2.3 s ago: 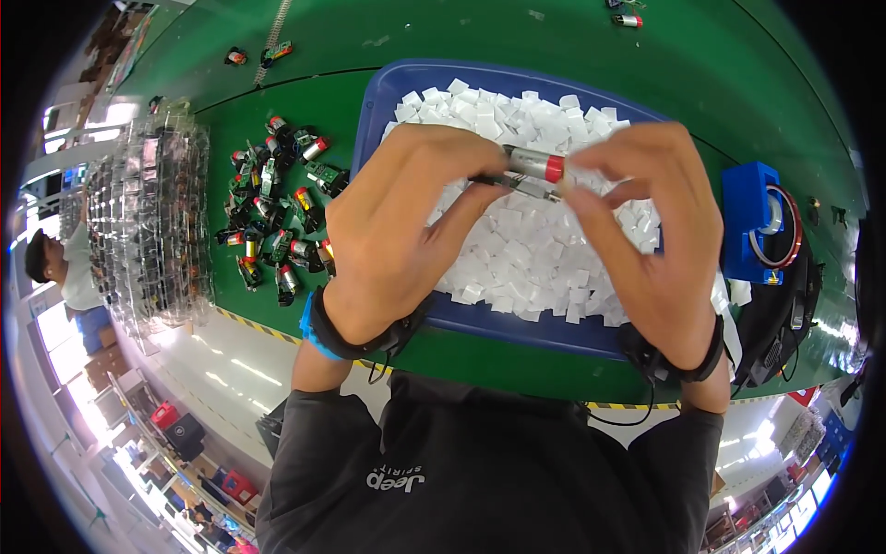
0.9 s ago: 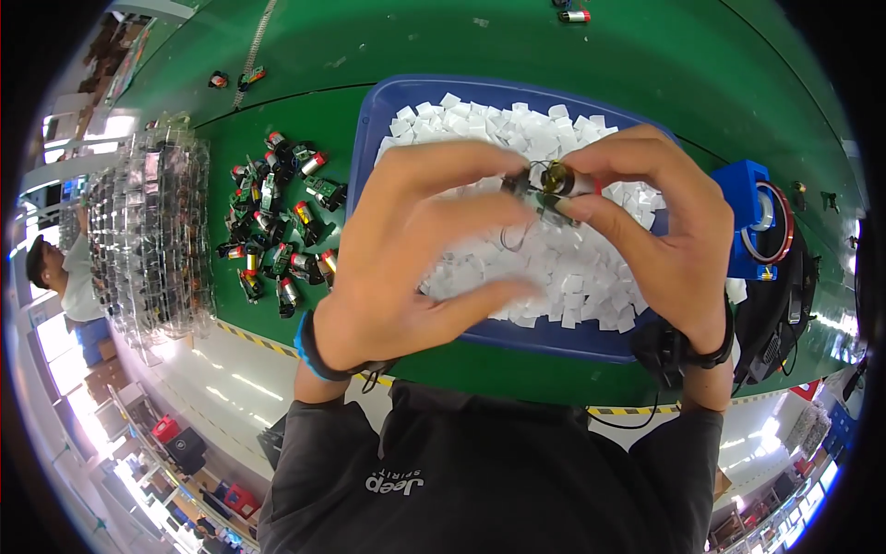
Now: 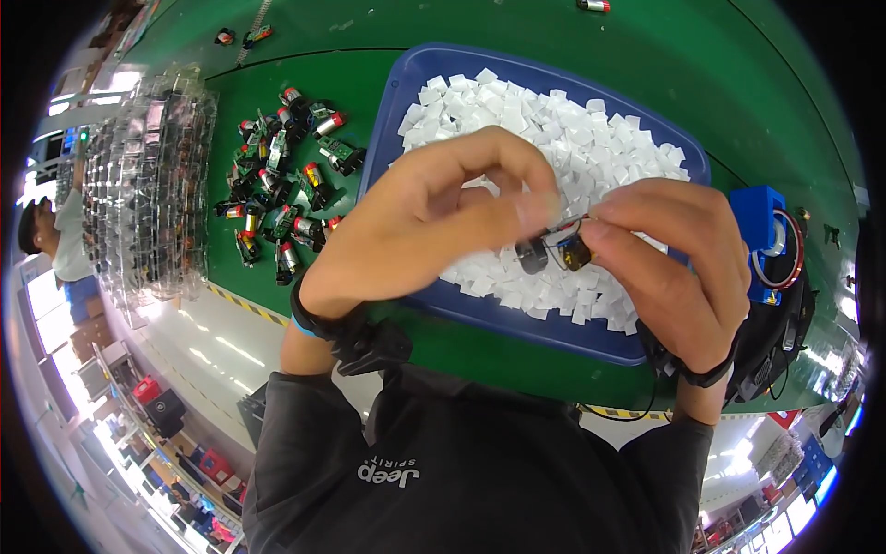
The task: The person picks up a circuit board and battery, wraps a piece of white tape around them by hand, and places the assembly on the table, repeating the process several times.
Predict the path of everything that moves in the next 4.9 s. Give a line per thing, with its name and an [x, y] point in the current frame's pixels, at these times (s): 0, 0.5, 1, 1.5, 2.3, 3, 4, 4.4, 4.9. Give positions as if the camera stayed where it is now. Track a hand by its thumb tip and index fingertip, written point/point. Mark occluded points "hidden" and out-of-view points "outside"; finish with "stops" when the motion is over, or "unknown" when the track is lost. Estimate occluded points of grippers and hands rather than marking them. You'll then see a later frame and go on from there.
circuit board with red-capped battery: [554, 247] [556, 256] [564, 221] [557, 228] [605, 203] [594, 210] [579, 251] [575, 239] [468, 74]
left hand: [545, 212]/[537, 208] [527, 226]/[537, 230] [532, 182]/[554, 160] [540, 258]/[578, 208] [548, 228]/[567, 157] [545, 228]/[549, 175] [554, 279]/[559, 233] [552, 262]/[550, 228] outside
right hand: [596, 252]/[601, 223] [600, 252]/[605, 231] [605, 229]/[614, 210] [604, 243]/[611, 239] [581, 272]/[605, 238] [580, 233]/[601, 183] [585, 263]/[599, 222] [579, 230]/[585, 198] [601, 248]/[617, 216]

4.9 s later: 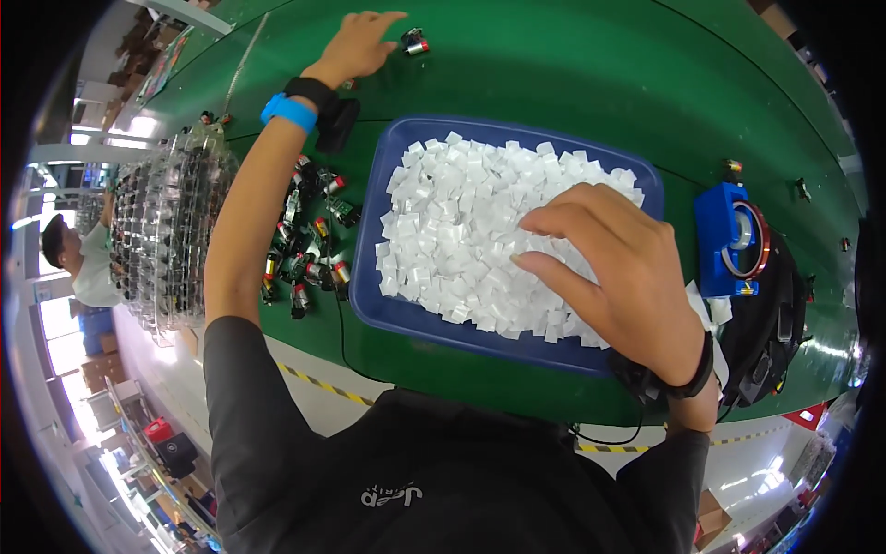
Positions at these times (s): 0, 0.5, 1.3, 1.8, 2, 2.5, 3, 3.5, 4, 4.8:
circuit board with red-capped battery: [386, 160] [296, 96] stops
circuit board with red-capped battery: [415, 43] [457, 99] [497, 212] [513, 202] [514, 212] [517, 204] [519, 250] [508, 235] [509, 226] [494, 233]
left hand: [398, 43]/[401, 23] [438, 116]/[439, 81] [461, 235]/[485, 221] [465, 230]/[461, 198] [492, 232]/[510, 213] [494, 243]/[497, 206] [488, 275]/[505, 237] [495, 250]/[511, 219] [507, 257]/[507, 206] [491, 260]/[488, 204]
right hand: [541, 262]/[547, 232] [523, 245]/[538, 207] [529, 262]/[525, 245] [560, 235]/[565, 222] [552, 251]/[558, 233] [574, 186]/[579, 160] [550, 264]/[552, 230] [540, 260]/[536, 250] [533, 246]/[517, 225] [518, 269]/[541, 222]

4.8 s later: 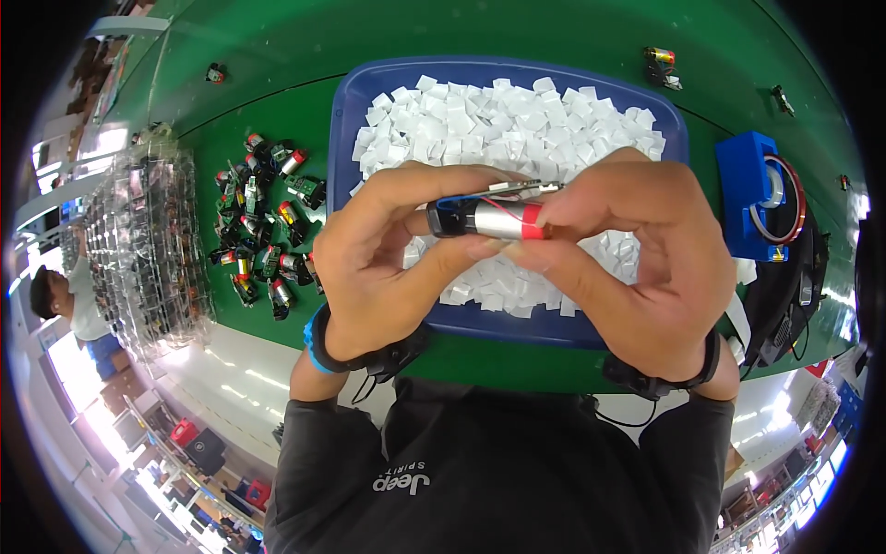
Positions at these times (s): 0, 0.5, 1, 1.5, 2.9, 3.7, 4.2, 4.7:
circuit board with red-capped battery: [490, 213] [486, 208] [484, 200] [488, 208] [433, 2] stops
circuit board with red-capped battery: [662, 66] [662, 66] [662, 66] [662, 66] [562, 43] [502, 200] [508, 233] [533, 186]
left hand: [490, 246]/[477, 174] [487, 242]/[469, 163] [482, 233]/[460, 163] [486, 227]/[472, 178] [566, 55]/[564, 36] [440, 234]/[477, 239] [468, 259]/[497, 301] [504, 231]/[502, 177]
right hand: [528, 261]/[560, 204] [521, 260]/[559, 190] [532, 234]/[557, 176] [527, 226]/[565, 160] [569, 277]/[570, 237] [574, 167]/[574, 155] [548, 202]/[524, 182] [561, 197]/[561, 140]

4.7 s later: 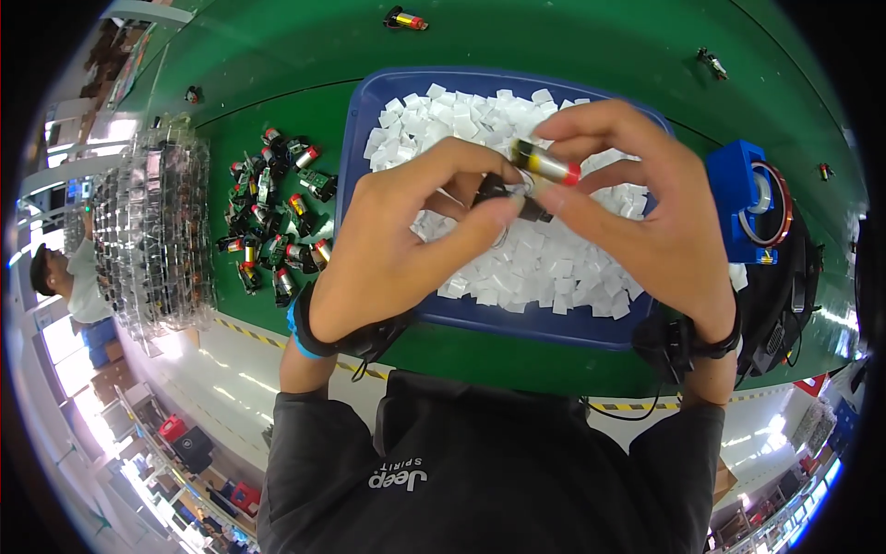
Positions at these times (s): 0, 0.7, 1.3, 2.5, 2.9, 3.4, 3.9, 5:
circuit board with red-capped battery: [529, 180] [493, 197] [476, 194] [473, 179] [483, 191] [487, 179] [487, 180] hidden
left hand: [501, 220]/[501, 172] [475, 208]/[479, 192] [471, 190]/[506, 169] [486, 222]/[482, 142] [485, 221]/[484, 154] [492, 217]/[486, 147] [495, 209]/[495, 158] [461, 5]/outside
right hand: [553, 188]/[554, 138] [533, 218]/[533, 177] [544, 221]/[539, 211] [524, 226]/[533, 181] [523, 221]/[522, 190] [533, 188]/[543, 149] [530, 186]/[545, 148] [522, 265]/[510, 226]

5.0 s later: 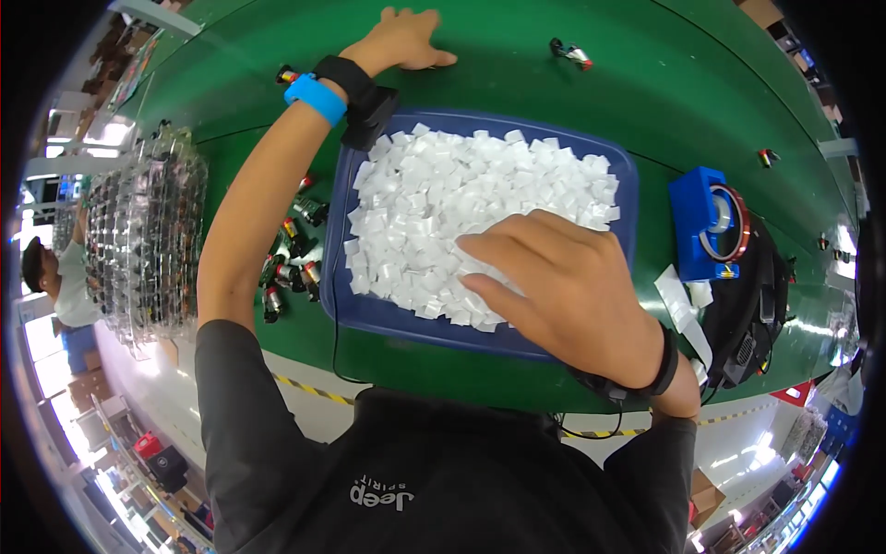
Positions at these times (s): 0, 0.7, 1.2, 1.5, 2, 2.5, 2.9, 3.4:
circuit board with red-capped battery: [570, 54] [531, 105] [464, 214] [481, 215] [489, 229] [481, 225] [472, 232] [449, 243]
left hand: [451, 46]/[453, 27] [490, 108]/[488, 91] [427, 233]/[421, 246] [434, 237]/[433, 242] [465, 250]/[472, 206] [468, 224]/[485, 210] [459, 223]/[474, 212] [457, 208]/[488, 218]
right hand: [490, 285]/[479, 250] [563, 170]/[578, 142] [499, 232]/[510, 220] [513, 205]/[505, 170] [515, 239]/[502, 204] [516, 248]/[517, 215] [508, 253]/[505, 224] [497, 262]/[473, 251]

